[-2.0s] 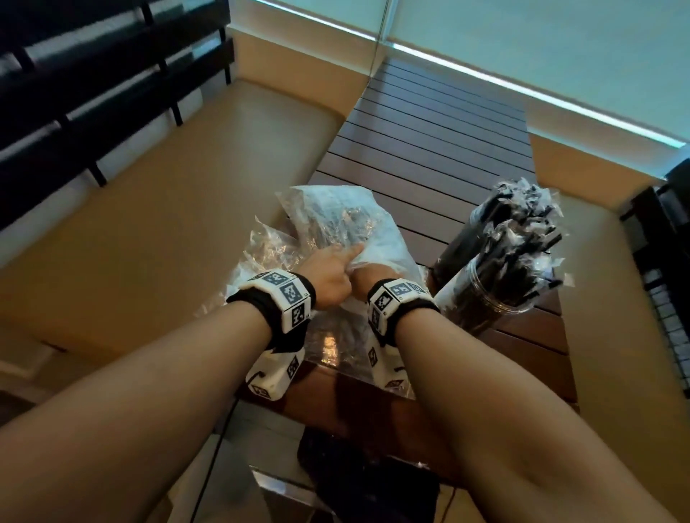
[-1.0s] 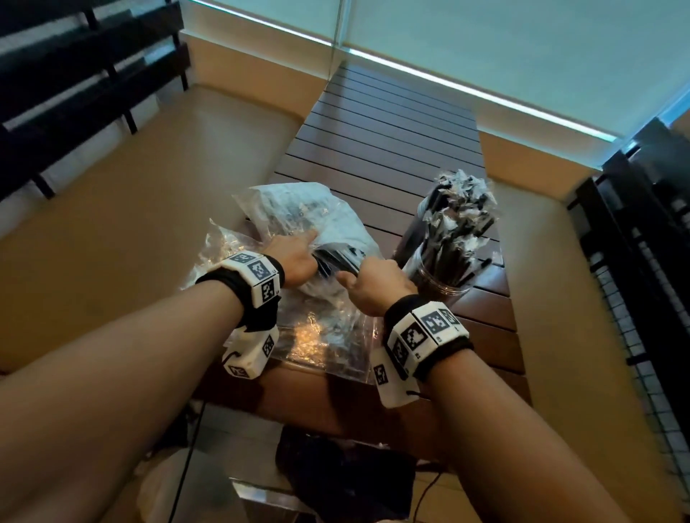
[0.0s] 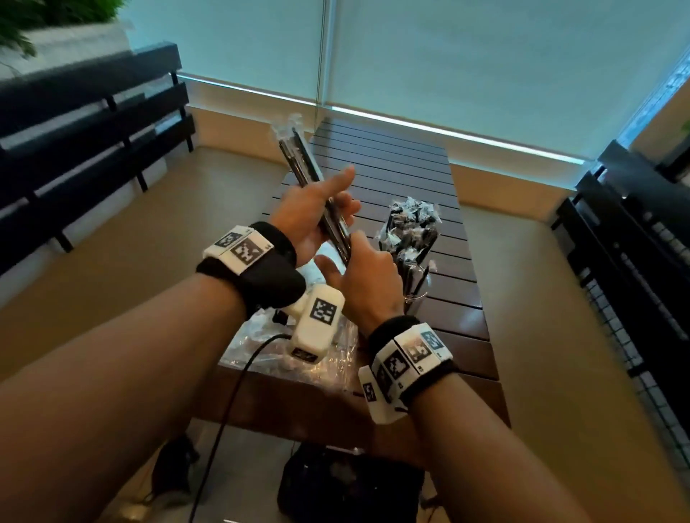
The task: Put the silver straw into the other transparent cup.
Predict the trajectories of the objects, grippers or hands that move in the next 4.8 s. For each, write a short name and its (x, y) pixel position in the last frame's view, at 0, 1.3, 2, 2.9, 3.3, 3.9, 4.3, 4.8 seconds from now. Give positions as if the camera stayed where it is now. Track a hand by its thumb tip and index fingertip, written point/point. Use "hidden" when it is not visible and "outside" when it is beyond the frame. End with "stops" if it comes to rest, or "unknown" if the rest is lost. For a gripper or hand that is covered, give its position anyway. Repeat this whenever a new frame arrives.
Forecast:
clear plastic bag of straws: (313, 272) (313, 272) (313, 272) (313, 272) (313, 272) (313, 272) (288, 257) (284, 252)
bundle of wrapped straws: (318, 194) (370, 204) (390, 215) hidden hidden hidden hidden hidden
left hand: (352, 174)/(345, 188) (375, 213)/(363, 228) (424, 202)/(401, 221) (440, 248)/(434, 222) (434, 260)/(428, 217) (399, 200)/(391, 186) (313, 318)/(297, 258) (283, 274)/(297, 255)
right hand: (317, 254)/(344, 253) (391, 126)/(361, 144) (373, 287)/(412, 257) (379, 271)/(400, 257) (377, 268)/(395, 259) (396, 275)/(420, 276) (316, 314)/(315, 318) (298, 281)/(303, 286)

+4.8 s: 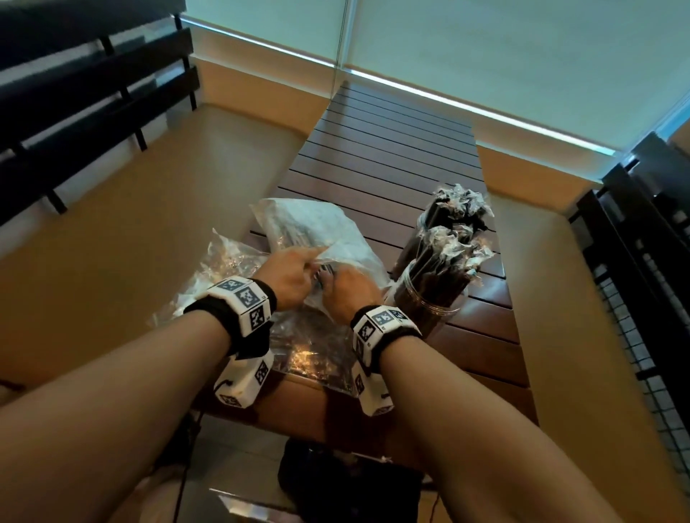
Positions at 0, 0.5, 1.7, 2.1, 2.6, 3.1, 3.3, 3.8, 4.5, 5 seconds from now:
clear plastic bag of straws: (318, 239) (308, 239) (329, 230) (345, 236) stops
bundle of wrapped straws: hidden hidden (384, 282) (420, 213) (414, 177) (459, 185) (485, 171) (466, 233) (452, 232) (450, 228)
single wrapped straw: hidden hidden hidden hidden hidden hidden hidden hidden (518, 284) (520, 229)
left hand: (312, 263)/(327, 241) (311, 273)/(335, 251) (332, 246)/(335, 243) (369, 263)/(379, 229) (450, 98)/(437, 144) (511, 121)/(487, 162) (548, 113)/(511, 161) (501, 221)/(474, 238) (482, 219)/(457, 248) (476, 240)/(477, 235)
right hand: (326, 271)/(329, 275) (313, 289)/(315, 283) (396, 315)/(415, 319) (425, 272)/(443, 287) (421, 280)/(445, 260) (431, 281)/(513, 233) (432, 277)/(463, 262) (438, 269)/(464, 249) (511, 266)/(498, 294) (497, 205)/(483, 244)

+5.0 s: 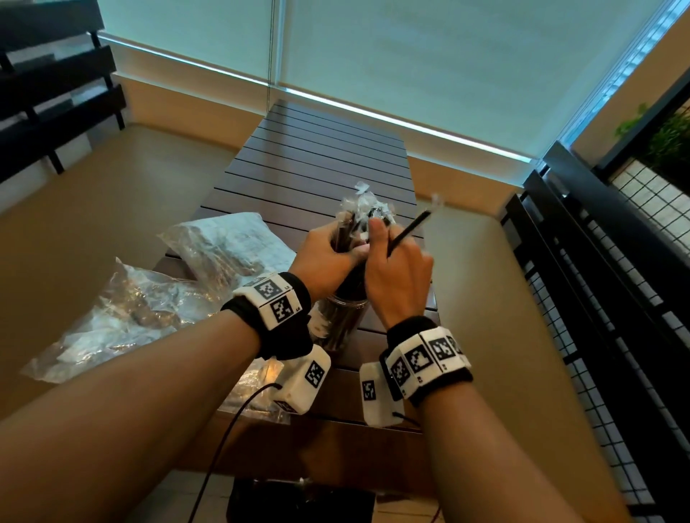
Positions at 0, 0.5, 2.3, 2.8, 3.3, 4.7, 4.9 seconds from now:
clear plastic bag of straws: (232, 253) (232, 253) (221, 245) (212, 235) (209, 237) (221, 243) (221, 243)
bundle of wrapped straws: hidden hidden hidden hidden hidden (303, 211) (271, 194)
left hand: (370, 249)/(369, 244) (425, 211)/(421, 163) (237, 267)/(248, 249) (222, 263)/(244, 245) (223, 259)/(239, 247) (258, 275)/(278, 228) (298, 190)/(304, 192)
right hand: (377, 216)/(372, 253) (349, 248)/(388, 227) (262, 307)/(250, 295) (227, 288)/(233, 283) (233, 277)/(239, 280) (312, 267)/(325, 278) (282, 258)/(301, 262)

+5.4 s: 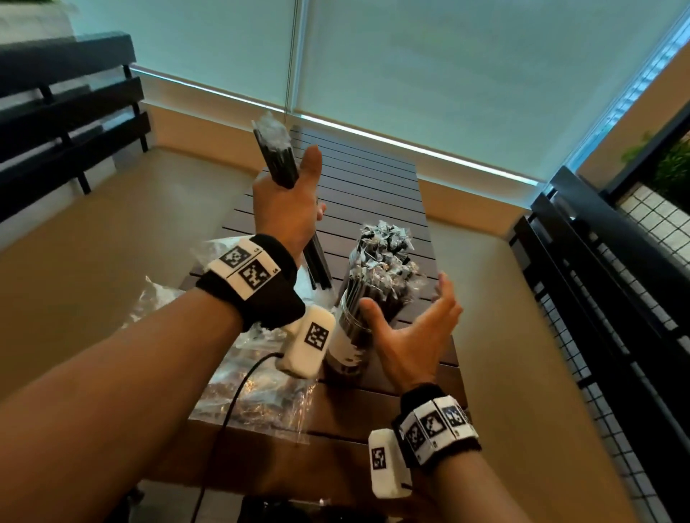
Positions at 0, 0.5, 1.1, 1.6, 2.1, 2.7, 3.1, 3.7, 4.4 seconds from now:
clear plastic bag of straws: (221, 253) (221, 253) (221, 253) (221, 253) (221, 253) (257, 278) (247, 269) (244, 273) (264, 277)
bundle of wrapped straws: (294, 205) (344, 231) hidden hidden hidden hidden hidden hidden hidden
left hand: (317, 147)/(312, 179) (369, 185)/(366, 216) (392, 260)/(368, 201) (410, 279)/(397, 225) (404, 284)/(391, 251) (266, 320)/(265, 277) (247, 295)/(260, 258) (244, 300)/(268, 271) (257, 278)/(264, 270)
right hand: (362, 299)/(435, 271) (356, 304)/(394, 279) (343, 307)/(374, 292) (345, 310)/(374, 292) (350, 314)/(379, 290) (286, 353)/(283, 358) (255, 311)/(257, 308) (258, 315)/(261, 310) (293, 340)/(307, 343)

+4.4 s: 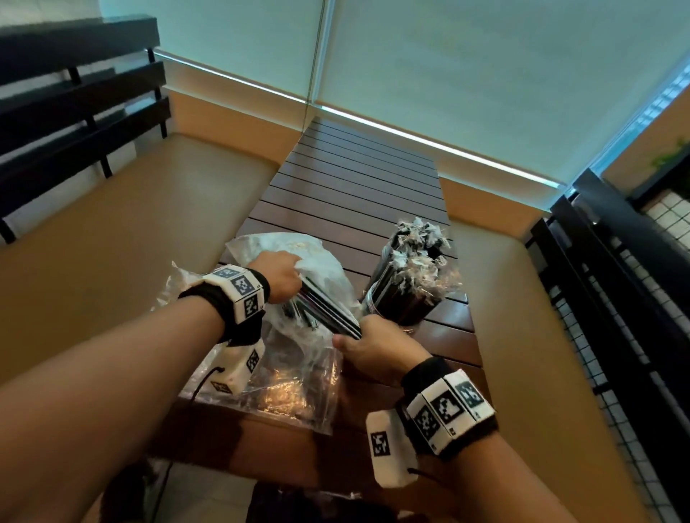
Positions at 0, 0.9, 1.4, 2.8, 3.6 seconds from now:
bundle of wrapped straws: (327, 308) (336, 194) hidden (394, 254) hidden
left hand: (293, 270)/(297, 263) (387, 158)/(374, 184) (406, 246)/(396, 253) (426, 261)/(395, 262) (453, 278)/(443, 246)
right hand: (331, 334)/(343, 338) (331, 279)/(352, 259) (431, 152)/(388, 146) (373, 307)/(413, 280) (377, 305)/(408, 277)

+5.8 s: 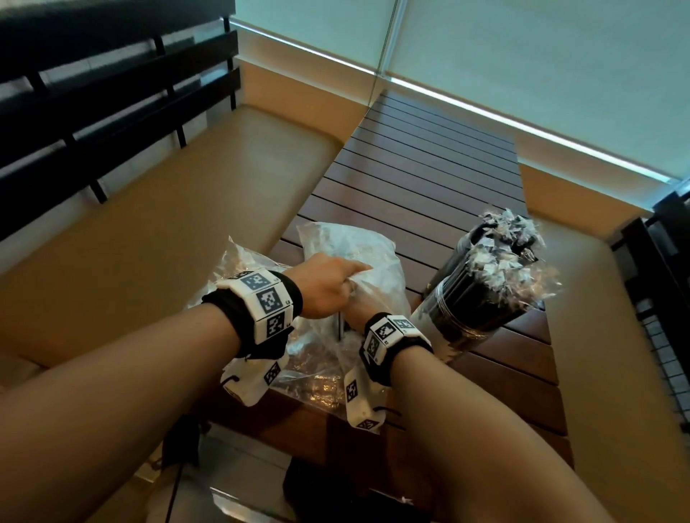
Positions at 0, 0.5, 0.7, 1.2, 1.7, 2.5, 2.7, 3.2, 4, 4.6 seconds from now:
clear plastic bag of straws: (354, 259) (374, 263) (382, 266) (419, 233) stops
bundle of wrapped straws: hidden hidden (376, 298) (501, 258) (448, 184) (459, 176) (474, 182) (421, 179) (445, 187) (479, 249)
left hand: (346, 278)/(368, 260) (359, 270)/(369, 262) (356, 254)/(362, 242) (379, 286)/(371, 223) (510, 141)/(481, 186) (517, 108)/(487, 144) (535, 122)/(505, 158) (461, 101)/(442, 146) (481, 131)/(464, 170) (512, 256)/(486, 273)
right hand: (345, 294)/(348, 290) (360, 295)/(354, 307) (370, 311)/(374, 330) (486, 284)/(486, 311) (431, 243)/(439, 233) (485, 273)/(568, 219) (447, 307)/(553, 249) (456, 293)/(546, 259) (440, 303)/(528, 253) (445, 303)/(517, 262)

